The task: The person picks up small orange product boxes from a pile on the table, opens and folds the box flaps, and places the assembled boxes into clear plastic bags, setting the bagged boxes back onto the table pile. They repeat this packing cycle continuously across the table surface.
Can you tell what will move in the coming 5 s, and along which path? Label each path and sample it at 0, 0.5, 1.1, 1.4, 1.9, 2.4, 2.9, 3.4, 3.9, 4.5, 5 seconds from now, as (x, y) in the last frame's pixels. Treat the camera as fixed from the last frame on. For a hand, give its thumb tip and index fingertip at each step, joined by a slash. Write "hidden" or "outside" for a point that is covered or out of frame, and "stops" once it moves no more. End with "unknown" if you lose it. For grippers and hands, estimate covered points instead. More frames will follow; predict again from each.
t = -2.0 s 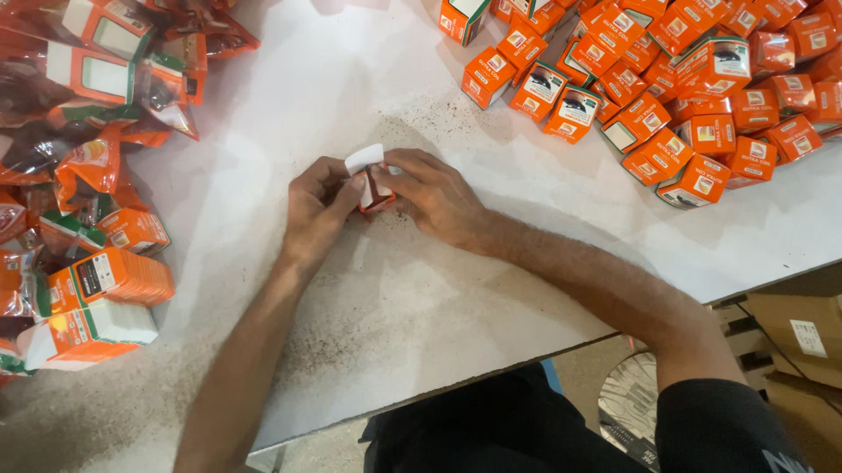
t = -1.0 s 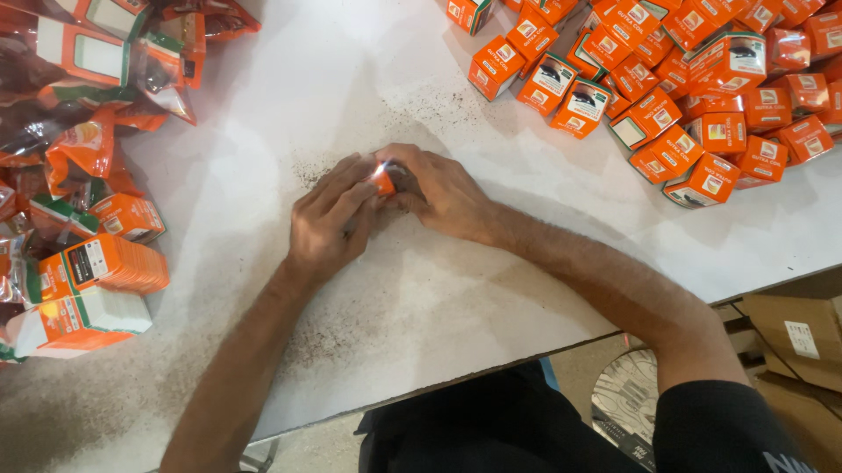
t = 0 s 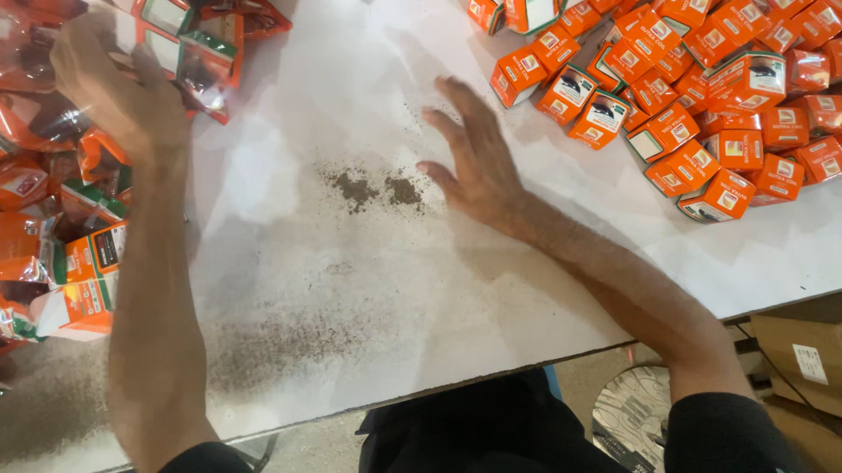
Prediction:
small orange product box: (147, 47) (400, 164) (418, 177) (399, 168) (391, 168) (392, 172) (401, 174) (412, 176) (400, 172) (394, 170) hidden
small orange product box: (160, 13) (160, 13) (160, 13) (160, 13) (160, 13) (160, 13) (160, 13) (160, 13) (160, 13) (160, 13) (284, 27)
orange and green plastic pouch: (207, 74) (213, 52) (410, 176) (409, 173) hidden hidden hidden hidden hidden hidden hidden
left hand: (159, 59)/(124, 32) (234, 84)/(202, 51) (407, 188)/(393, 178) (406, 185)/(392, 169) (385, 156)/(392, 150) (387, 166)/(391, 159) (397, 189)/(396, 165) (401, 201)/(405, 182) (380, 195)/(378, 186) (381, 178)/(372, 160) (301, 69)/(293, 54)
right hand: (419, 158)/(436, 99) (399, 190)/(400, 133) (406, 199)/(404, 154) (408, 202)/(399, 150) (411, 200)/(405, 150) (409, 194)/(400, 164) (412, 193)/(421, 159) (408, 195)/(412, 152) (409, 195)/(403, 170) (416, 188)/(405, 175) (388, 180)/(404, 98)

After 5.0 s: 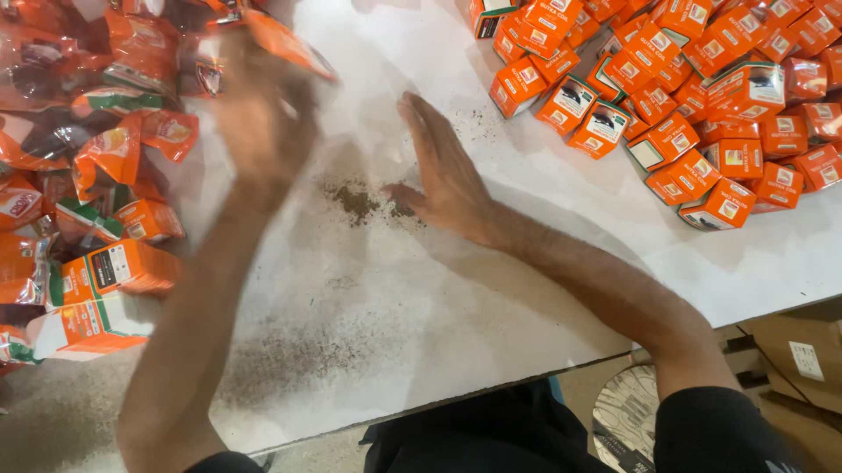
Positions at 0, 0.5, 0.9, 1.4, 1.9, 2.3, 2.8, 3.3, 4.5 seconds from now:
small orange product box: (283, 46) (397, 158) (396, 176) (385, 163) (387, 163) (382, 162) (375, 166) (387, 173) (423, 49)
orange and green plastic pouch: (208, 68) (249, 101) (374, 190) (396, 177) (395, 175) hidden hidden hidden hidden
left hand: (299, 81)/(290, 67) (240, 130)/(242, 71) (361, 190)/(355, 173) (401, 186)/(388, 166) (379, 164)/(382, 153) (377, 155)/(382, 142) (368, 161)/(378, 151) (384, 189)/(382, 161) outside
right hand: (387, 190)/(402, 109) (398, 185)/(395, 131) (397, 202)/(386, 160) (401, 203)/(393, 155) (401, 200)/(392, 151) (399, 196)/(403, 135) (400, 191)/(387, 159) (407, 188)/(406, 154) (418, 148)/(458, 74)

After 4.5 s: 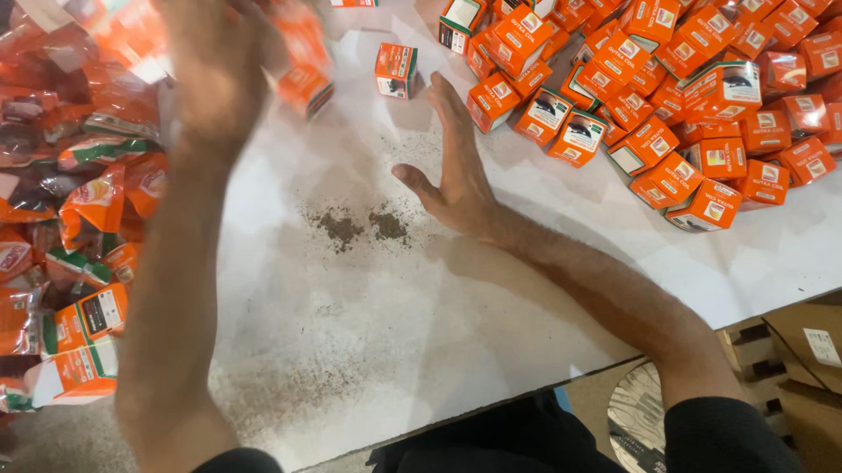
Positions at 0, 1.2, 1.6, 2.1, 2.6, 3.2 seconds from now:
small orange product box: (303, 87) (378, 190) (375, 187) (368, 185) (380, 197) (400, 173)
flat unfolded orange carton: (135, 37) (249, 200) stops
left hand: (269, 27)/(262, 24) (375, 206)/(371, 176) (373, 180)/(361, 168) (345, 192)/(353, 181) (380, 215)/(376, 188) (388, 215)/(383, 186)
right hand: (398, 169)/(431, 93) (383, 220)/(382, 174) (388, 220)/(385, 165) (392, 212)/(373, 184) (400, 210)/(398, 173) (406, 192)/(380, 145)

